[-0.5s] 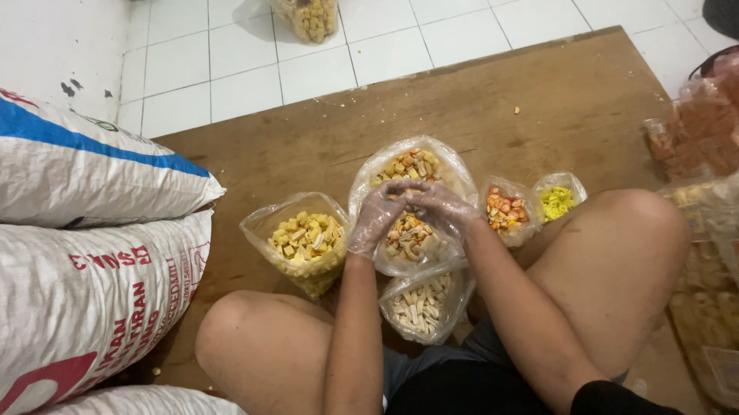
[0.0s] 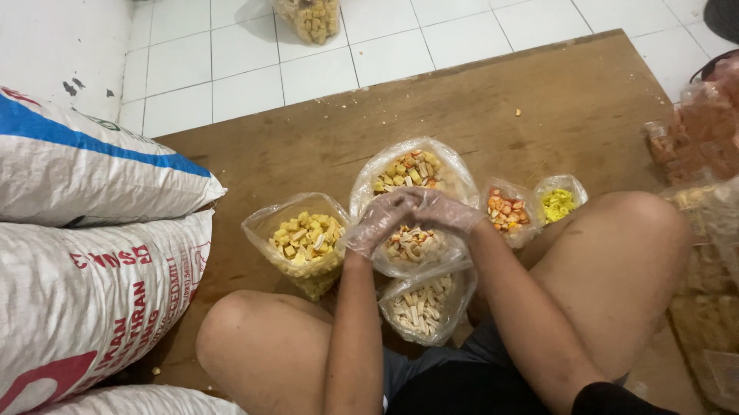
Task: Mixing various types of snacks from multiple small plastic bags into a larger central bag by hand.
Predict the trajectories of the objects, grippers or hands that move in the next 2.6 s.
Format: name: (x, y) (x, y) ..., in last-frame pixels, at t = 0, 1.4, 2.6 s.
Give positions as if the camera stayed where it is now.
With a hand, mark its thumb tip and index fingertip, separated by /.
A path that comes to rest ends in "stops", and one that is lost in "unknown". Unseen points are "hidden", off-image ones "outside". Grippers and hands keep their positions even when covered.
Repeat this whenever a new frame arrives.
handful of mixed snack pieces: hidden (424, 179) (459, 170)
left hand: (417, 204)/(424, 200) (386, 180)/(380, 173) (466, 206)/(463, 201)
right hand: (407, 222)/(394, 195) (432, 180)/(419, 162) (461, 167)/(453, 153)

